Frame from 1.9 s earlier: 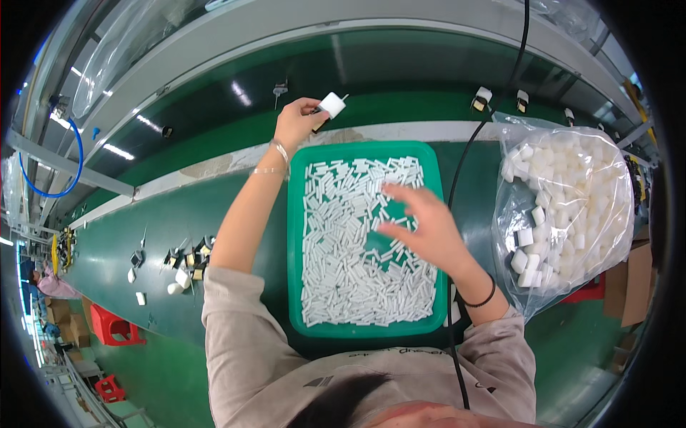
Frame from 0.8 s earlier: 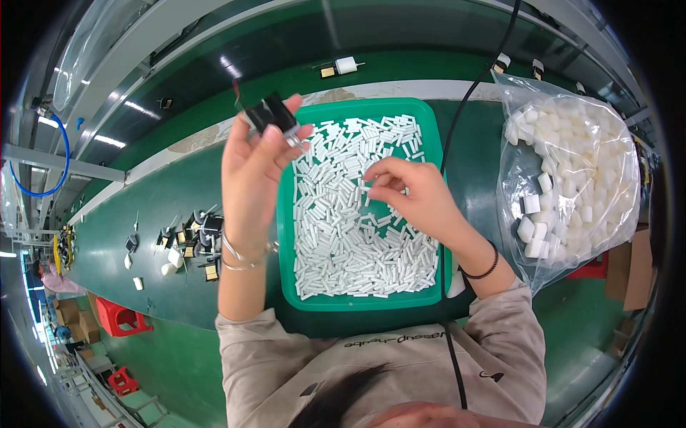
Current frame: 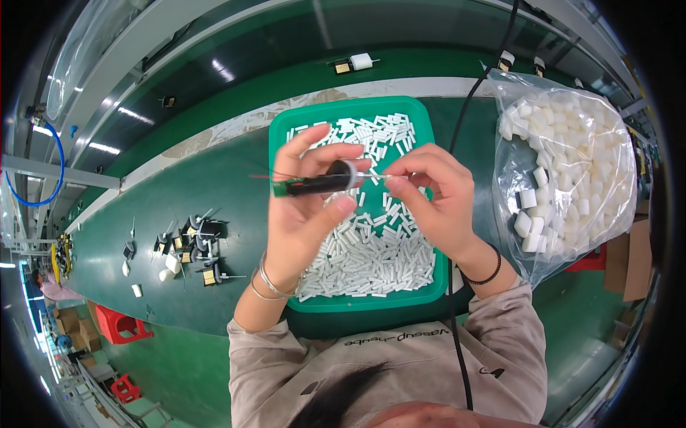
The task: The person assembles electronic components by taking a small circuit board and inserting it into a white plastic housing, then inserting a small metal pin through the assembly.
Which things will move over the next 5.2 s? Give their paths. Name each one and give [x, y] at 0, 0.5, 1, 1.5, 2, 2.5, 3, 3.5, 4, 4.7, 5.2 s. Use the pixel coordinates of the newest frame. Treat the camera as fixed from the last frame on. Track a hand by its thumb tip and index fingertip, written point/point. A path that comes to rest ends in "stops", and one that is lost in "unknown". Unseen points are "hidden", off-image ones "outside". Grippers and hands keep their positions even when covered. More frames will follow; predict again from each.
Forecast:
black circuit module with pin: [317, 182] [323, 215] [350, 194] [342, 189] [321, 189] [323, 190] [320, 196] [281, 75] [309, 63] stops
black circuit module with pin: [169, 102] [169, 102] [169, 102] [169, 102] [169, 102] [169, 102] [169, 102] [169, 102] [224, 56] [313, 188] [313, 188]
white foam sleeve: hidden hidden hidden hidden [413, 179] [379, 185] [377, 186] [301, 72] [328, 62] stops
small white tube: [375, 177] [367, 203] [374, 203] [360, 191] [359, 184] hidden hidden hidden hidden hidden hidden
left hand: [357, 194]/[326, 127] [373, 235]/[351, 178] [378, 220]/[359, 179] [364, 208]/[341, 169] [358, 206]/[332, 167] [372, 213]/[354, 174] [376, 214]/[359, 176] [301, 66]/[277, 71] [240, 67]/[229, 69] [336, 198]/[325, 164] [336, 200]/[327, 166]
right hand: [392, 177]/[391, 169] [391, 197]/[394, 184] [403, 214]/[405, 197] [522, 197]/[531, 191] [416, 183]/[420, 156] [379, 210]/[393, 177] [376, 210]/[408, 178] [373, 229]/[360, 198] [368, 228]/[366, 218] [407, 171]/[403, 150] [409, 177]/[404, 159]

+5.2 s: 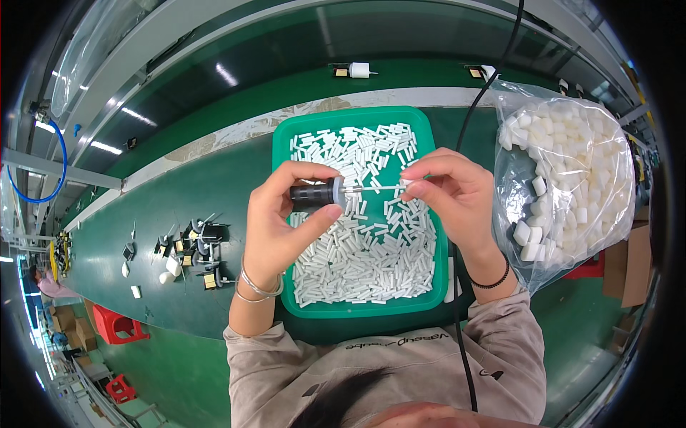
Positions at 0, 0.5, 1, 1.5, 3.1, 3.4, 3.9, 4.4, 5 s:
black circuit module with pin: [317, 195] [342, 207] [343, 210] [353, 212] [316, 199] [319, 204] [322, 214] [339, 162] [286, 90]
white foam sleeve: hidden hidden hidden hidden [371, 189] [370, 195] [372, 202] [376, 158] [288, 70]
small white tube: [405, 184] [368, 199] [377, 199] [362, 221] hidden hidden hidden hidden hidden
left hand: [339, 207]/[331, 174] [349, 204]/[354, 191] [363, 224]/[364, 182] [360, 229]/[355, 196] [356, 213]/[334, 171] [363, 218]/[333, 167] [370, 222]/[347, 176] [369, 170]/[363, 145] [223, 73]/[204, 75]
right hand: [411, 186]/[407, 168] [399, 192]/[399, 183] [394, 192]/[396, 183] [387, 222]/[388, 213] [384, 199]/[387, 141] [375, 215]/[384, 176] [369, 219]/[397, 186] [384, 172]/[403, 142] [384, 242]/[378, 229]

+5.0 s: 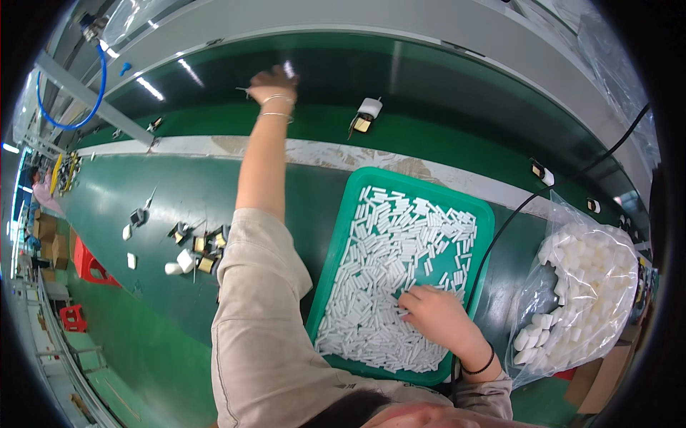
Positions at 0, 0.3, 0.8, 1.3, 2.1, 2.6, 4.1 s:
black circuit module with pin: [253, 91] [239, 91] [362, 185] [404, 288] [408, 318] [410, 306] [405, 274]
small white tube: hidden hidden hidden [489, 290] [440, 326] [443, 318] hidden
left hand: [298, 74]/[277, 66] [264, 86]/[244, 84] [394, 187]/[385, 160] [413, 295]/[425, 271] [425, 312]/[432, 314] [420, 331]/[434, 291] [422, 298]/[420, 261]
right hand: [409, 315]/[410, 303] [407, 310]/[407, 304] [471, 265]/[460, 280] [483, 290]/[484, 277] [449, 326]/[456, 318] [446, 323]/[462, 312] [459, 293]/[469, 277]

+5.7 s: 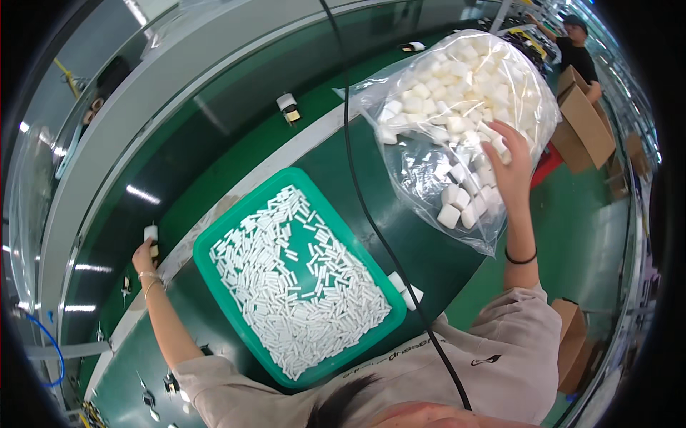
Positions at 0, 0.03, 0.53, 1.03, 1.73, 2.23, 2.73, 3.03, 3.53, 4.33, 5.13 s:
black circuit module with pin: [153, 249] [150, 254] [210, 203] stops
black circuit module with pin: [126, 287] [126, 287] [126, 287] [126, 287] [126, 287] [126, 287] [126, 287] [126, 287] [126, 287] [126, 287] [142, 336]
white foam sleeve: [151, 233] [147, 239] [211, 184] stops
heap of white foam sleeves: hidden hidden hidden hidden [441, 172] [447, 156] [430, 172] [413, 199] [391, 186] [369, 206] [366, 201]
white foam sleeve: hidden hidden hidden hidden hidden hidden hidden [307, 153] [269, 139] hidden hidden
left hand: [148, 237]/[149, 242] [145, 239]/[146, 244] [123, 259]/[106, 256] [147, 264]/[132, 253] [391, 147]/[393, 125] [457, 138]/[455, 113] [485, 164]/[484, 151] [437, 184]/[438, 168] [267, 123]/[254, 114] [306, 145]/[293, 123] [171, 282]/[160, 268]
right hand: [480, 144]/[486, 126] [493, 144]/[499, 128] [442, 95]/[462, 79] [418, 133]/[415, 115] [458, 156]/[480, 120] [449, 221]/[488, 183] [406, 278]/[425, 226] [406, 279]/[418, 238] [391, 282]/[385, 252] [377, 220]/[366, 188] [279, 218]/[272, 220]

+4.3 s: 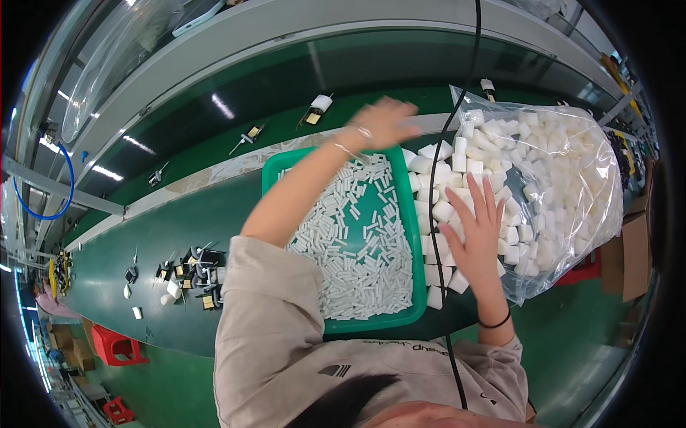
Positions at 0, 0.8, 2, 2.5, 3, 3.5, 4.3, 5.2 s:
black circuit module with pin: [251, 135] [221, 169] [308, 240] [310, 212] [291, 207] [272, 219] [304, 220] [305, 226]
white foam sleeve: hidden hidden hidden hidden hidden [358, 203] [354, 199] [336, 217]
small white tube: hidden hidden [346, 234] [339, 219] [326, 210] [310, 200] [341, 216] hidden
left hand: [415, 128]/[411, 105] [240, 171]/[235, 154] [342, 249]/[333, 219] [334, 223]/[327, 204] [321, 215]/[313, 194] [304, 217]/[287, 192] [329, 232]/[315, 202] [344, 240]/[328, 210]
right hand: [446, 221]/[452, 188] [360, 175]/[353, 173] [366, 232]/[361, 220] [380, 201]/[380, 188] [429, 161]/[430, 161] [382, 192]/[375, 161] [372, 209]/[370, 180] [364, 228]/[371, 199]

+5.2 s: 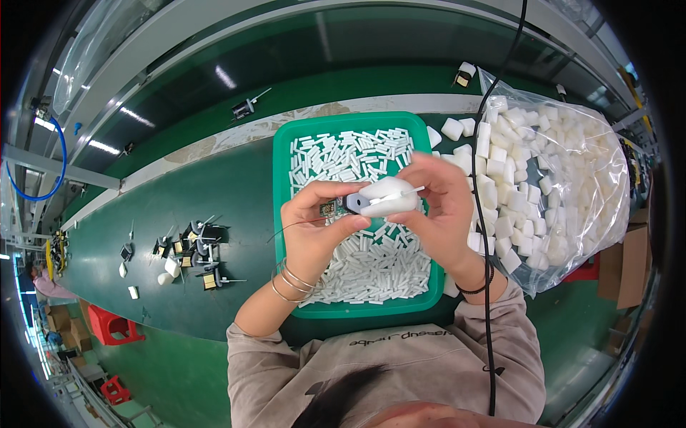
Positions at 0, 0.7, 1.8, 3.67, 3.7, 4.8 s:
black circuit module with pin: [342, 205] [349, 80] [400, 74] stops
black circuit module with pin: [244, 108] [244, 108] [233, 101] [360, 199] stops
white foam sleeve: [388, 197] [378, 80] [413, 66] stops
small white tube: hidden hidden hidden [391, 198] [391, 198] [385, 211]
left hand: [369, 220]/[353, 186] [364, 90]/[356, 81] [226, 79]/[242, 84] [375, 204]/[368, 178] [377, 202]/[369, 180] [375, 219]/[378, 192]
right hand: [393, 209]/[403, 177] [421, 161]/[455, 102] [420, 161]/[418, 151] [406, 198]/[413, 187] [406, 198]/[412, 187] [400, 222]/[405, 204]

